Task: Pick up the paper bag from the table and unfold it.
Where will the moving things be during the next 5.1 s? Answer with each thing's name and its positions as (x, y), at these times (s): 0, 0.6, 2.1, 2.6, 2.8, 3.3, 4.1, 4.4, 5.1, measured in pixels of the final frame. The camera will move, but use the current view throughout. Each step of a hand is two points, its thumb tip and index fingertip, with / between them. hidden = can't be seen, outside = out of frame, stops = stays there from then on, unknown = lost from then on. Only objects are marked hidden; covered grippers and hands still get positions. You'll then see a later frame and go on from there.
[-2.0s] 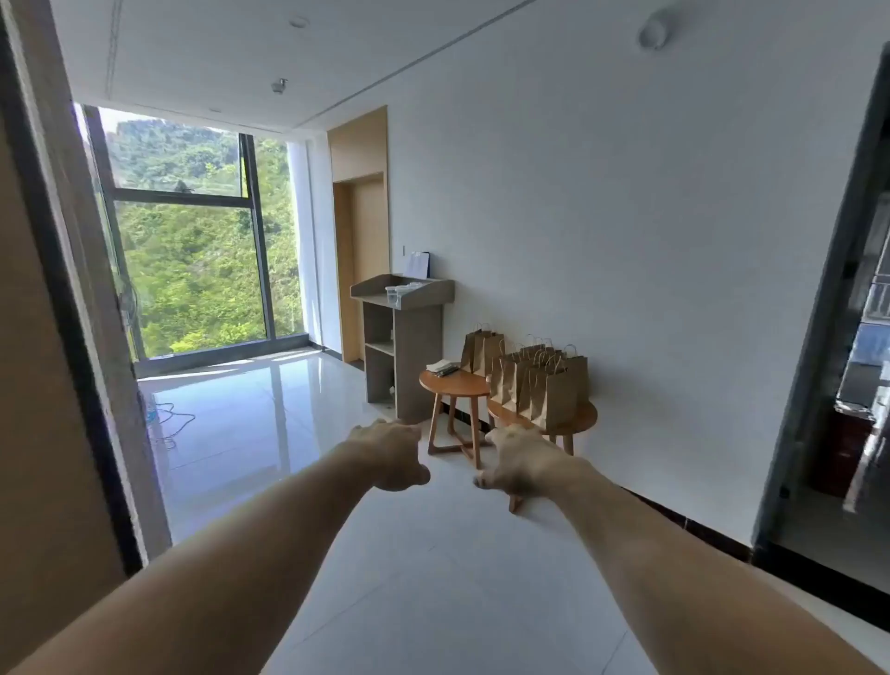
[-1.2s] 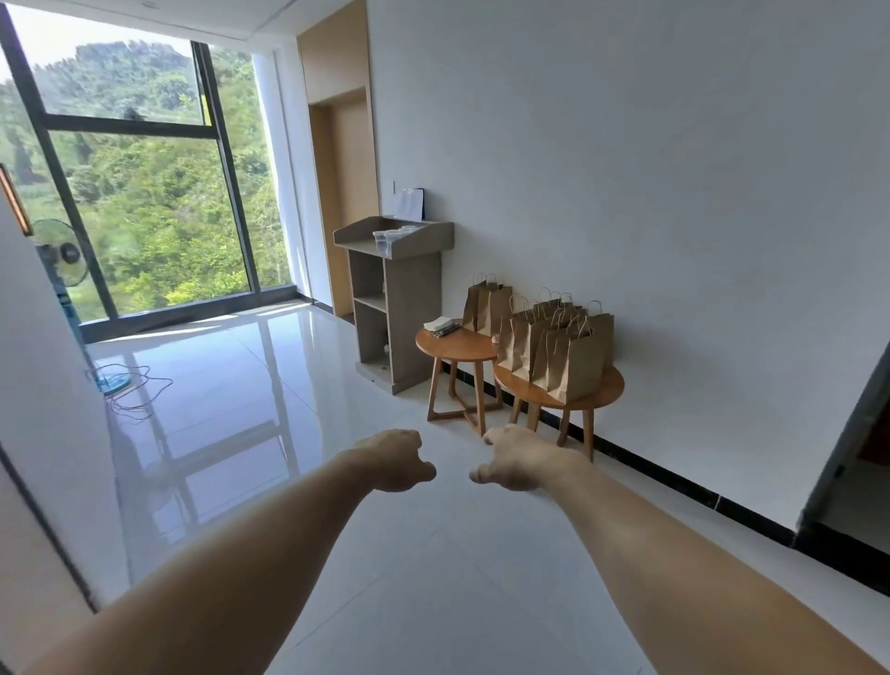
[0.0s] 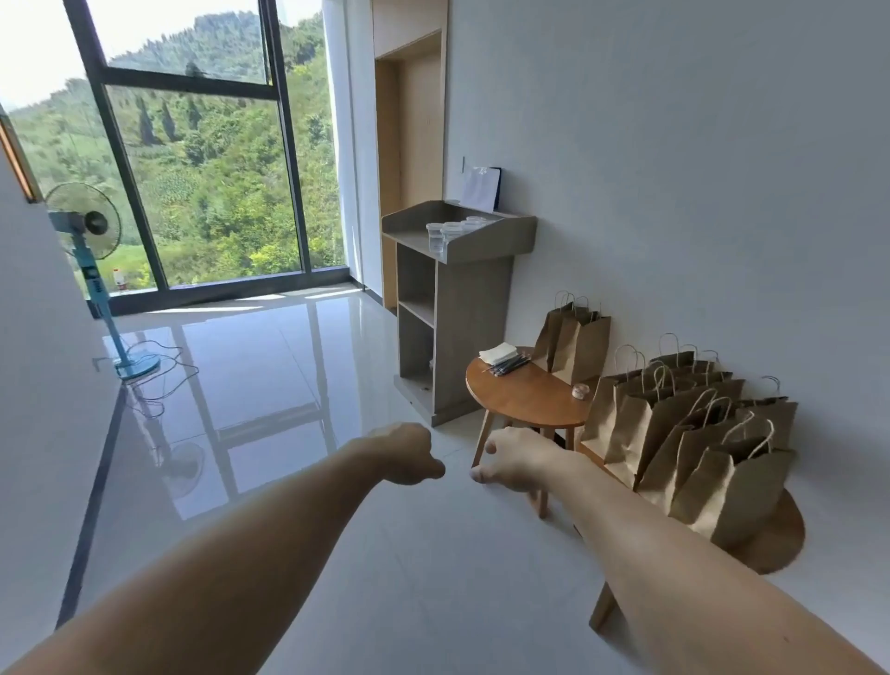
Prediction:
brown paper bag: (585, 349) (585, 349) (585, 349) (585, 349) (585, 349) (581, 345) (552, 347) (538, 354) (533, 340)
left hand: (438, 463)/(421, 452) (459, 342)/(446, 339) (512, 275)/(513, 273) (550, 289)/(549, 293) (559, 299)/(562, 303) (574, 317)/(569, 318) (535, 331)/(532, 331) (524, 336)/(522, 338) (526, 324)/(527, 325)
right hand: (466, 473)/(484, 462) (478, 347)/(488, 346) (522, 282)/(531, 285) (555, 295)/(565, 301) (570, 305)/(574, 311) (588, 329)/(588, 333) (555, 340)/(551, 339) (543, 348)/(541, 351) (546, 332)/(552, 336)

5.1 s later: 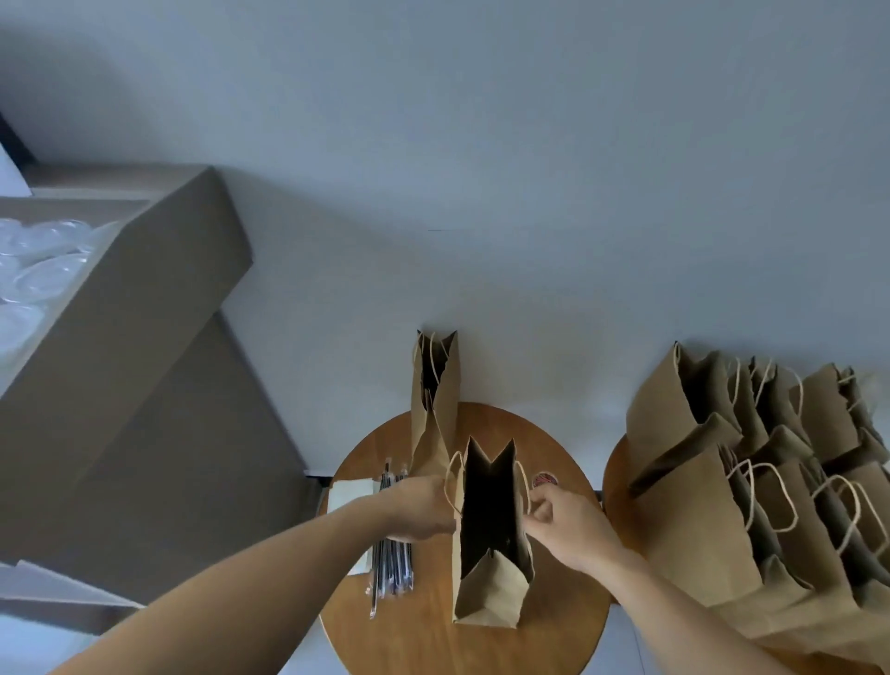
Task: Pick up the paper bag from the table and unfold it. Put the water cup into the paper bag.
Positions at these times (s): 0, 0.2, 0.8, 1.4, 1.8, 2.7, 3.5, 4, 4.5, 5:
brown paper bag: (491, 536) (483, 515) (483, 515) (483, 515) (483, 515) (483, 515) (483, 515) (483, 515) (483, 515) (491, 551)
clear lidded water cup: outside outside outside outside outside outside (229, 193) (479, 371) (490, 434) (482, 463)
left hand: (456, 521)/(448, 509) (429, 468)/(421, 435) (254, 331)/(243, 279) outside outside outside (166, 197)/(170, 144) (437, 396)/(431, 377) (468, 499)/(454, 494) (460, 516)/(453, 541)
right hand: (522, 512)/(525, 496) (523, 450)/(524, 438) (363, 336)/(375, 305) outside outside outside (144, 171)/(243, 87) (452, 371)/(486, 306) (472, 446)/(494, 391) (469, 498)/(479, 427)

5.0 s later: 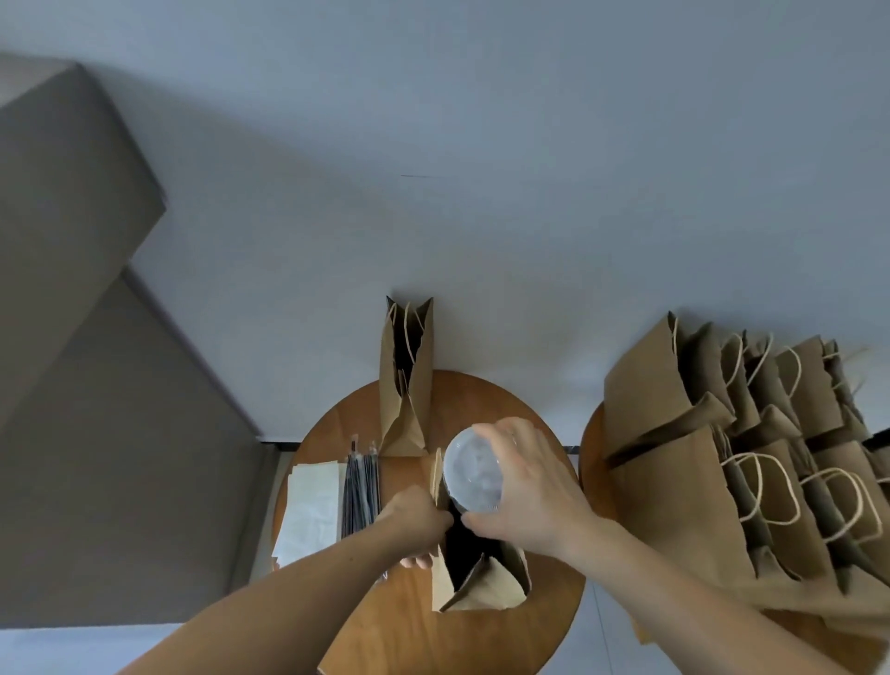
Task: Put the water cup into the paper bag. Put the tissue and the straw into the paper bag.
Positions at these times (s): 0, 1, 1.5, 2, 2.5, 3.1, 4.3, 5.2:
brown paper bag: (478, 557) (481, 519) stops
clear lidded water cup: (476, 475) (468, 529) (464, 530) (476, 526) stops
left hand: (443, 516)/(434, 544) (424, 523)/(421, 536) (431, 525)/(425, 541) (441, 538)/(433, 500) (304, 491)/(298, 473) (271, 508)/(266, 506) (279, 510)/(277, 504) (300, 491)/(306, 492)
right hand: (461, 518)/(470, 430) (467, 557)/(459, 489) (454, 567)/(459, 493) (482, 509)/(470, 503) (339, 451)/(349, 459) (319, 506)/(338, 507) (326, 499)/(330, 497) (366, 508)/(372, 508)

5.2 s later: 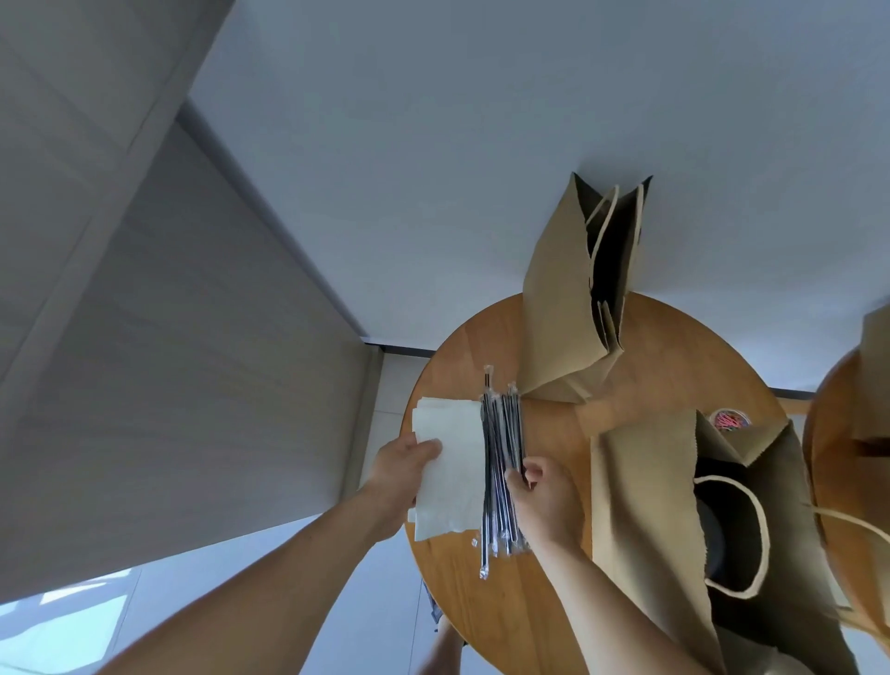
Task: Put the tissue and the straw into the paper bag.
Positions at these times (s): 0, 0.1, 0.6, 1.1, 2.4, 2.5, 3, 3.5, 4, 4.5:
white tissue: (449, 466) (446, 466) (455, 469) (511, 448) outside outside (745, 531) (687, 540) (829, 667) (829, 667)
wrapped black straw: hidden hidden (529, 453) (537, 468) outside outside (810, 586) (731, 574) outside outside
left hand: (436, 445)/(441, 442) (432, 448)/(437, 445) (438, 442)/(447, 444) (503, 412)/(504, 402) (808, 538)/(700, 427) (780, 594)/(666, 466) (664, 543)/(663, 564) (661, 553)/(663, 570) (703, 533)/(680, 547) (713, 559)/(693, 561)
right hand: (512, 467)/(519, 467) (504, 482)/(519, 479) (525, 472)/(528, 473) (519, 491)/(521, 491) outside (831, 405)/(819, 384) (724, 522)/(741, 542) (689, 523)/(682, 520) (735, 524)/(734, 491) (819, 553)/(769, 542)

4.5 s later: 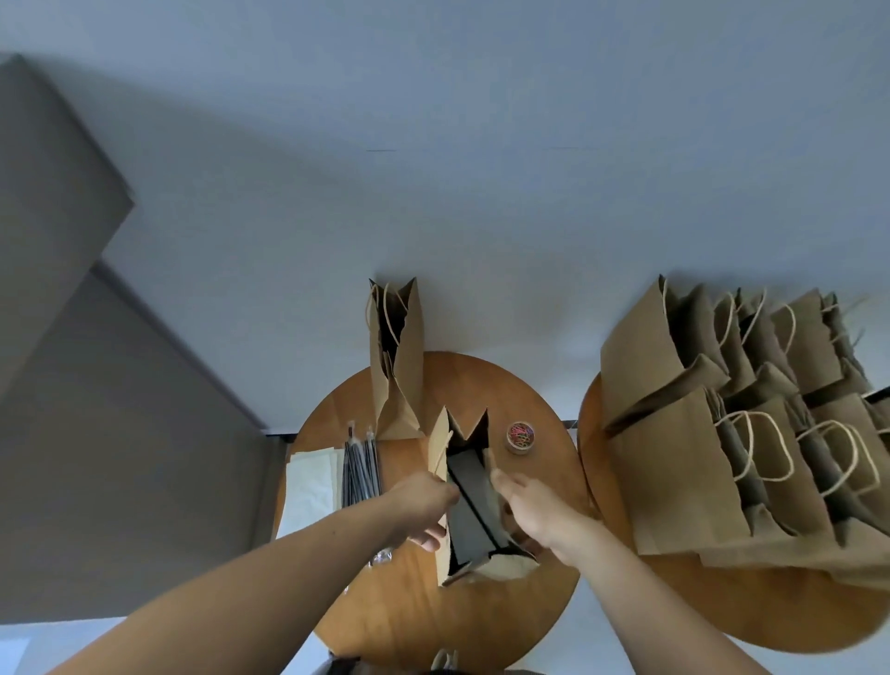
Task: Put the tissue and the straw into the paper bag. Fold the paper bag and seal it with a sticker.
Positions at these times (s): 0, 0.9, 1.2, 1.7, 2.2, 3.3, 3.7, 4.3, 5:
brown paper bag: (477, 501) (470, 508) (481, 525) (483, 519) (480, 523) (495, 507) (492, 504) (492, 506) (485, 513)
red paper clip: hidden hidden hidden hidden hidden hidden hidden (519, 423) (518, 460)
left hand: (449, 491)/(450, 503) (460, 537)/(450, 528) (444, 519)/(448, 523) (412, 511)/(412, 523) (439, 507)/(426, 518) (479, 472)/(456, 486) (474, 468)/(449, 481) (473, 468)/(449, 483) (479, 472)/(467, 486)
right hand: (495, 469)/(493, 481) (495, 477)/(490, 453) (511, 481)/(490, 462) (520, 484)/(527, 484) (511, 494)/(525, 498) (537, 423)/(533, 435) (529, 430)/(527, 441) (518, 424)/(516, 424) (523, 459)/(529, 459)

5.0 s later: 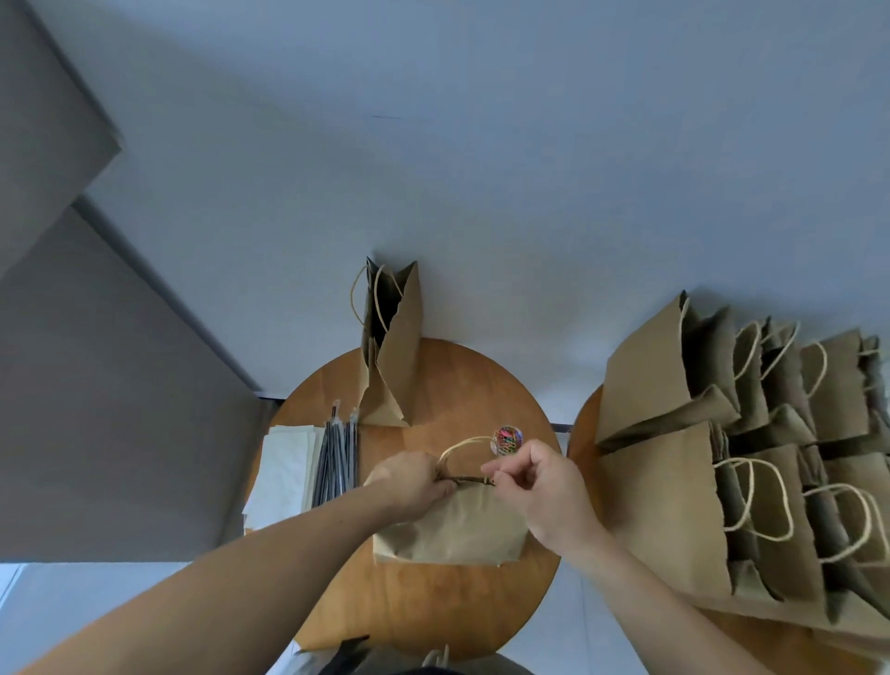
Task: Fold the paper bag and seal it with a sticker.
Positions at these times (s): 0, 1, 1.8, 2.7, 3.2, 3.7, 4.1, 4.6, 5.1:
brown paper bag: (452, 520) (446, 532) (446, 530) (451, 530) (449, 535) (453, 534) (423, 510) (128, 458) hidden
red paper clip: (489, 477) (464, 487) (455, 478) (461, 490) (463, 506) (465, 498) (428, 443) (145, 257) hidden
left hand: (451, 480)/(437, 490) (451, 486)/(437, 488) (452, 478)/(453, 479) (446, 484)/(438, 496) (424, 525)/(427, 487) (387, 514)/(394, 504) (335, 471)/(340, 481) outside unknown
right hand: (495, 477)/(500, 480) (469, 479)/(471, 473) (467, 472)/(458, 471) (460, 489)/(457, 472) (490, 497)/(502, 471) (517, 510)/(532, 509) (497, 453)/(499, 456) (334, 287)/(337, 294) unknown

